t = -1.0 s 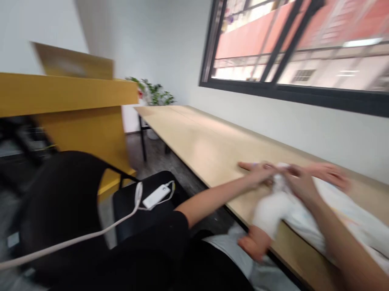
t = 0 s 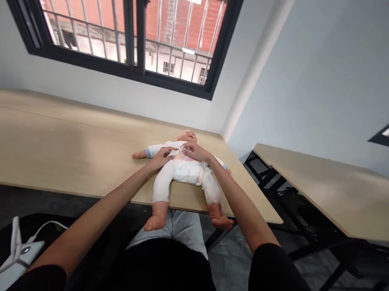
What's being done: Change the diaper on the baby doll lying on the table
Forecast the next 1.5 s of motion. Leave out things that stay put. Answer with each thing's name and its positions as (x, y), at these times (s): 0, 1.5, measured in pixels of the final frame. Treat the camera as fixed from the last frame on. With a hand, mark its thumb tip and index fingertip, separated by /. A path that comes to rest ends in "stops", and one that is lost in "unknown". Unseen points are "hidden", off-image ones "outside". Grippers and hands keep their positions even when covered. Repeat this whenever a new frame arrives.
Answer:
left hand: (174, 158)/(178, 151) (190, 173)/(188, 159)

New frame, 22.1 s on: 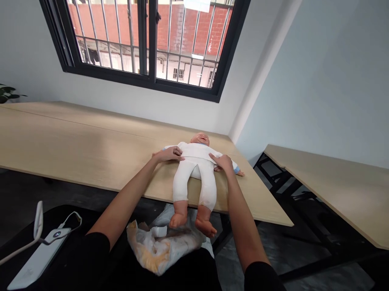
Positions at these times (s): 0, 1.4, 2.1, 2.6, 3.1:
left hand: (184, 161)/(182, 156) (186, 156)/(179, 158) (164, 154)/(160, 144) (160, 148)/(157, 142) (169, 152)/(163, 146)

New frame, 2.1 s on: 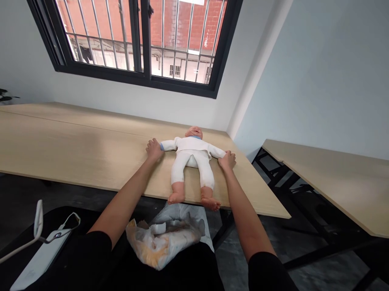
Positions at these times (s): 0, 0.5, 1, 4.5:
left hand: (162, 152)/(157, 142) (158, 146)/(154, 140) (167, 150)/(161, 144) (175, 150)/(168, 157)
right hand: (221, 159)/(225, 153) (222, 153)/(230, 152) (222, 151)/(227, 156) unknown

